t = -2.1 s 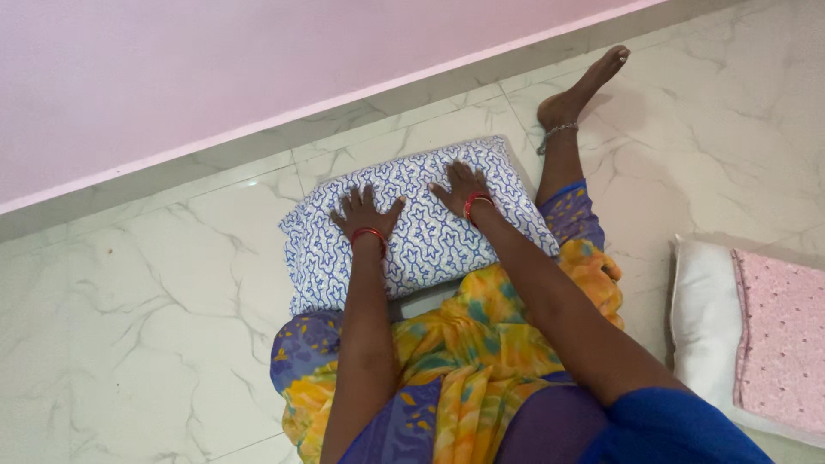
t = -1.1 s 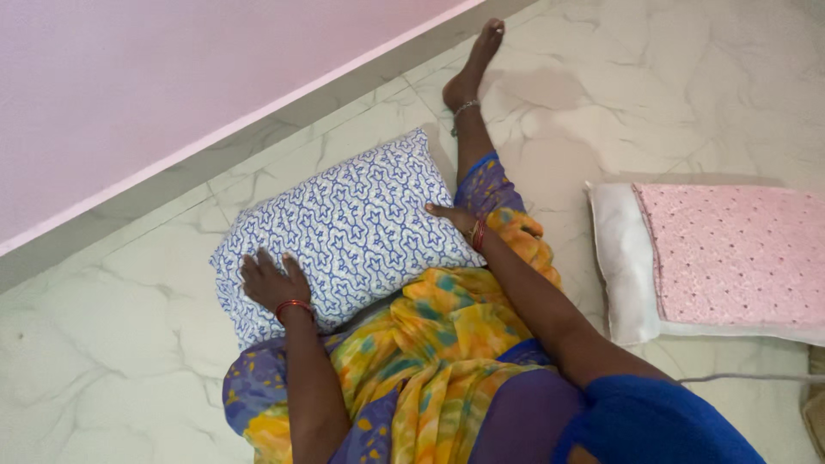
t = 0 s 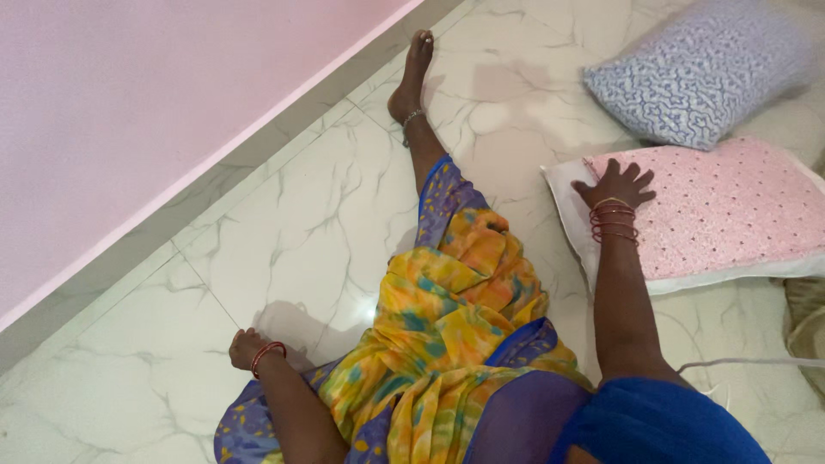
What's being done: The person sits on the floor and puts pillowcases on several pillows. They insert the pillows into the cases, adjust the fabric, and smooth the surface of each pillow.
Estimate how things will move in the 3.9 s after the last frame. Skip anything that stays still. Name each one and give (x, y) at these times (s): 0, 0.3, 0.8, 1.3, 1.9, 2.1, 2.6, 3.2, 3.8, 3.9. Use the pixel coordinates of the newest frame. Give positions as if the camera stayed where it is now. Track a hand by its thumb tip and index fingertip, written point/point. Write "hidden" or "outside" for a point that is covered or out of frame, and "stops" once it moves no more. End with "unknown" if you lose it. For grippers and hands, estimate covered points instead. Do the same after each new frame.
plain white pillow: (696, 224) (696, 224) (562, 218) (215, 281) (155, 312) stops
pink floral pillowcase: (715, 210) (715, 210) (589, 197) (223, 234) (151, 302) (151, 302) (151, 302) (181, 282) (164, 295) (177, 291)
left hand: (239, 334)/(241, 327) (242, 336)/(241, 327) (242, 336)/(245, 326) (223, 349)/(239, 336) (219, 344)/(222, 377) (236, 324)/(220, 344) (292, 320)/(301, 321) (230, 327)/(221, 328) (337, 290)/(337, 277) (345, 301)/(341, 293)
right hand: (575, 183)/(612, 162) (559, 221)/(596, 187) (503, 172)/(515, 145) (364, 277)/(342, 266) (378, 270)/(374, 265) (379, 270)/(374, 264) (379, 251)/(373, 248) (377, 254)/(370, 250) (378, 240)/(375, 237) (387, 226)/(381, 229)

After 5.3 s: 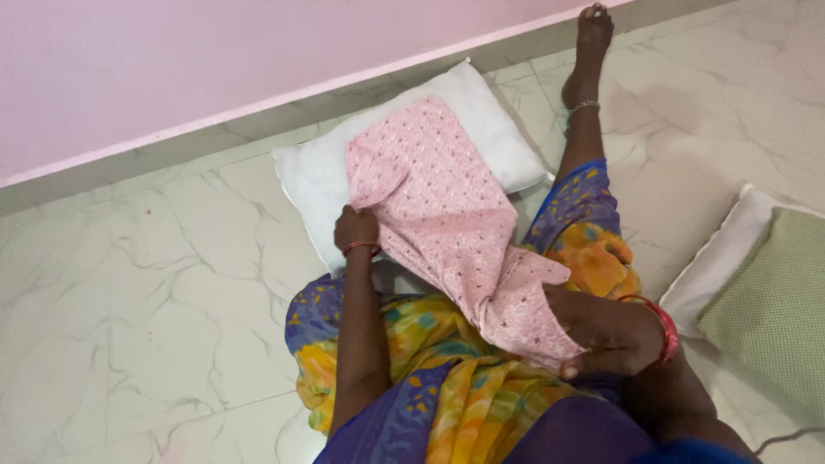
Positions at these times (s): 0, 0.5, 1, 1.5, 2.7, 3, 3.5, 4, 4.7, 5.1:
plain white pillow: (410, 165) (410, 165) (411, 151) (481, 145) (527, 145) (527, 145) (524, 142) (541, 120) (504, 204) (522, 197)
pink floral pillowcase: (445, 219) (404, 218) (410, 212) (447, 193) (293, 151) (316, 204) (297, 218) stops
left hand: (368, 209)/(347, 213) (299, 219)/(300, 225) (324, 218)/(323, 218) (368, 205)/(381, 219) (131, 274)/(142, 242) (209, 292)/(215, 295) (389, 229)/(369, 214) (413, 246)/(397, 220) (380, 227)/(384, 210) (406, 249)/(415, 233)
right hand: (569, 360)/(550, 344) (509, 168)/(511, 171) (525, 153)/(520, 161) (607, 144)/(592, 149) (465, 141)/(450, 123) (431, 236)/(432, 218) (459, 225)/(437, 194) (483, 172)/(482, 149) (457, 301)/(431, 268) (446, 284)/(406, 208)

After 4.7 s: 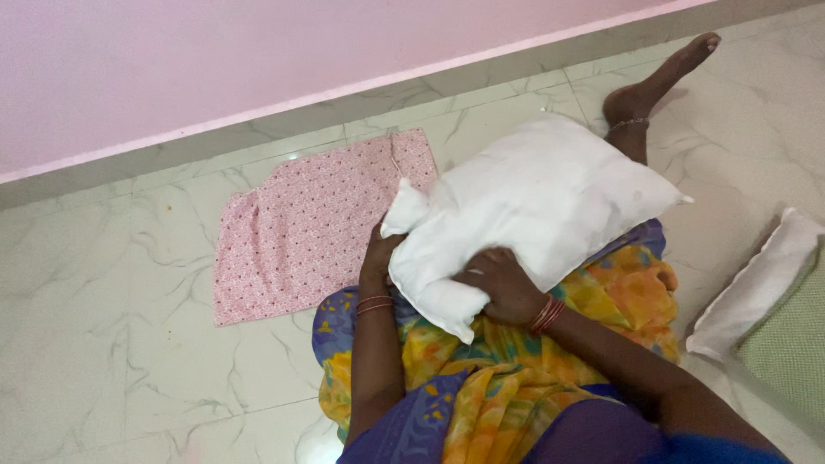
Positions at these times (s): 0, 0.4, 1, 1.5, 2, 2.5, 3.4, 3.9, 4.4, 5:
plain white pillow: (531, 213) (551, 206) (566, 191) (550, 171) (554, 173) (551, 172) (545, 174) (499, 198) (511, 201) (522, 201)
pink floral pillowcase: (320, 227) (320, 227) (320, 227) (338, 223) (336, 222) (334, 220) (333, 222) (324, 229) (323, 230) (377, 221)
left hand: (400, 231)/(405, 215) (426, 253)/(435, 238) (429, 232)/(428, 223) (470, 268)/(462, 243) (427, 227)/(411, 224) (427, 226)/(409, 224) (383, 210)/(380, 215) (386, 215)/(388, 214) (361, 217)/(364, 212) (456, 232)/(451, 225)
right hand: (477, 307)/(453, 274) (467, 290)/(431, 212) (481, 236)/(474, 196) (458, 191)/(462, 153) (450, 205)/(451, 167) (448, 208)/(449, 169) (444, 216)/(443, 183) (419, 208)/(428, 173) (416, 226)/(418, 199) (424, 254)/(416, 229)

